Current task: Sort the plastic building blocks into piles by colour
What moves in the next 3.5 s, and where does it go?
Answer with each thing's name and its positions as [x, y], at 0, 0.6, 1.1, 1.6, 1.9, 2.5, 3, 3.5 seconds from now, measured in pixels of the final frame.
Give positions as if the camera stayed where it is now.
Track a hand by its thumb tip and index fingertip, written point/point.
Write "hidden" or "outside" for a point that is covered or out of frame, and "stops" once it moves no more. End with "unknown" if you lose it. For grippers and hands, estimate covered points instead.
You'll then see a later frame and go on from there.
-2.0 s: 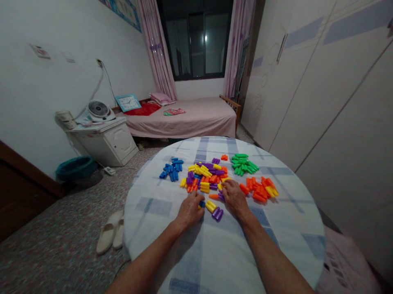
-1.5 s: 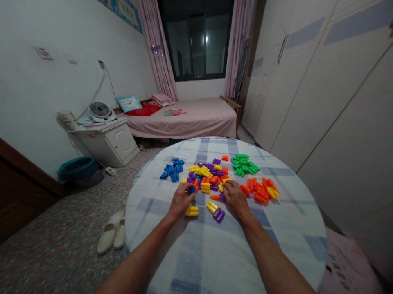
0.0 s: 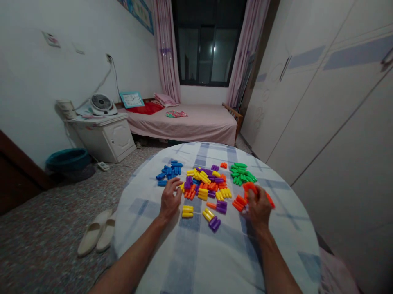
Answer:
yellow block: [242, 202] [214, 201] [208, 202] [202, 203] stops
orange block: [188, 194] [187, 195] [196, 200] [256, 197] [261, 193] hidden hidden hidden
small orange block: [224, 165] [224, 165] [224, 165] [224, 165] [224, 165] [224, 165] [223, 167] [225, 177]
left hand: [181, 188]/[185, 184] [190, 195]/[191, 196] [197, 206]/[197, 194] [179, 188]/[181, 183] [179, 189]/[181, 185] stops
right hand: [249, 191]/[250, 187] [214, 199]/[211, 196] [197, 204]/[194, 199] [254, 194]/[252, 195] [256, 190]/[256, 186] [228, 177]/[225, 171] [222, 168]/[222, 167] [225, 180]/[221, 177]

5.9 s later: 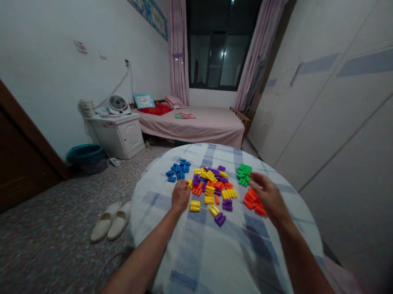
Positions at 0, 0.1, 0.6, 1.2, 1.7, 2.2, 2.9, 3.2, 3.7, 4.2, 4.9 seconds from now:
yellow block: [233, 194] [233, 194] [228, 192] [221, 192] [255, 193] [252, 195] [254, 196] [254, 196] [251, 194] [219, 195] [223, 202]
yellow block: [225, 194] [225, 194] [225, 194] [225, 194] [225, 194] [225, 194] [238, 189] [264, 194] [258, 198] [222, 188] [227, 192]
right hand: [245, 182]/[246, 176] [237, 191]/[238, 184] [228, 194]/[231, 189] [223, 194]/[222, 192] [259, 196]/[256, 189] [251, 198]/[251, 190] [240, 192]/[239, 188] [265, 196]/[264, 194] [254, 199]/[254, 197] [230, 194]/[228, 188] [231, 197]/[228, 193]

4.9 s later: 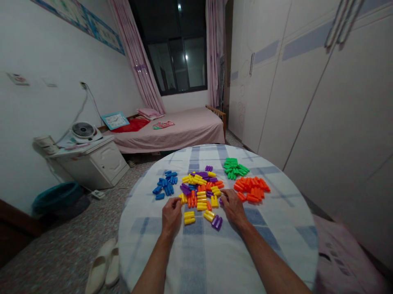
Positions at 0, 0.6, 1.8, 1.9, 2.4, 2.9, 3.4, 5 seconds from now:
left hand: [180, 201]/[182, 199] [185, 201]/[186, 196] [180, 199]/[181, 197] [179, 194]/[181, 191] [193, 185]/[192, 181] [198, 169]/[197, 169] [207, 179]/[206, 179] [222, 186]/[221, 184]
right hand: [223, 195]/[219, 192] [223, 194]/[219, 193] [181, 241]/[173, 243] [181, 242]/[172, 243] [180, 244]/[170, 245] [177, 247]/[169, 248] [175, 247]/[169, 248] [169, 232]/[159, 235]

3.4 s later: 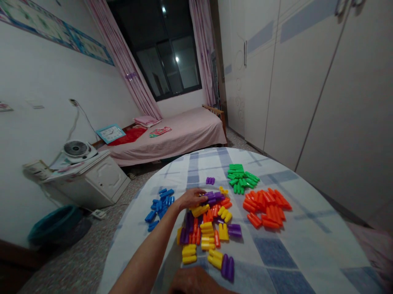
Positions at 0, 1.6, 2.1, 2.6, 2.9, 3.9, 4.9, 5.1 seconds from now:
yellow block: [225, 215] [225, 215] [225, 215] [225, 215] [225, 215] hidden [223, 225] [227, 212]
orange block: [226, 203] [226, 203] [226, 203] [224, 205] [222, 207] [223, 221] [223, 221] [232, 215]
left hand: [208, 198]/[208, 196] [228, 205]/[227, 201] [229, 209]/[226, 204] [192, 202]/[194, 198] [192, 214]/[192, 204] [199, 222]/[201, 212] [196, 218]/[197, 212] [196, 217]/[197, 212]
right hand: outside [165, 282]/[152, 288] outside [224, 205]/[217, 200] [224, 212]/[219, 201] [221, 226]/[213, 216] [222, 227]/[215, 220] [227, 216]/[222, 209]

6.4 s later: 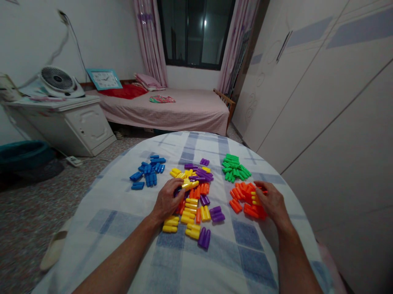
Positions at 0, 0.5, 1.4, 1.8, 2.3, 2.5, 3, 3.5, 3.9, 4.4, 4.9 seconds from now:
yellow block: [254, 198] [257, 197] [205, 201] [205, 201] hidden hidden hidden hidden hidden hidden hidden
right hand: [257, 188]/[253, 184] [252, 198]/[258, 192] [206, 206]/[202, 194] [200, 202]/[204, 184] [198, 200]/[198, 190] [199, 199]/[197, 192] [198, 199]/[197, 191] [199, 199]/[197, 191] [199, 198]/[197, 192] [197, 200]/[201, 191] [197, 198]/[199, 194]

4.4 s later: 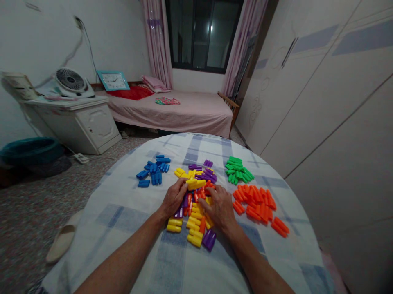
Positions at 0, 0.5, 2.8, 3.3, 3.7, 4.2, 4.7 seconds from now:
pile of green blocks: [238, 171] [238, 171] hidden [227, 163] stops
left hand: [188, 184]/[191, 184] [188, 184]/[191, 183] [182, 179]/[184, 182] [181, 178]/[184, 180] [181, 178]/[183, 180] [180, 177]/[182, 179] [178, 176]/[181, 176]

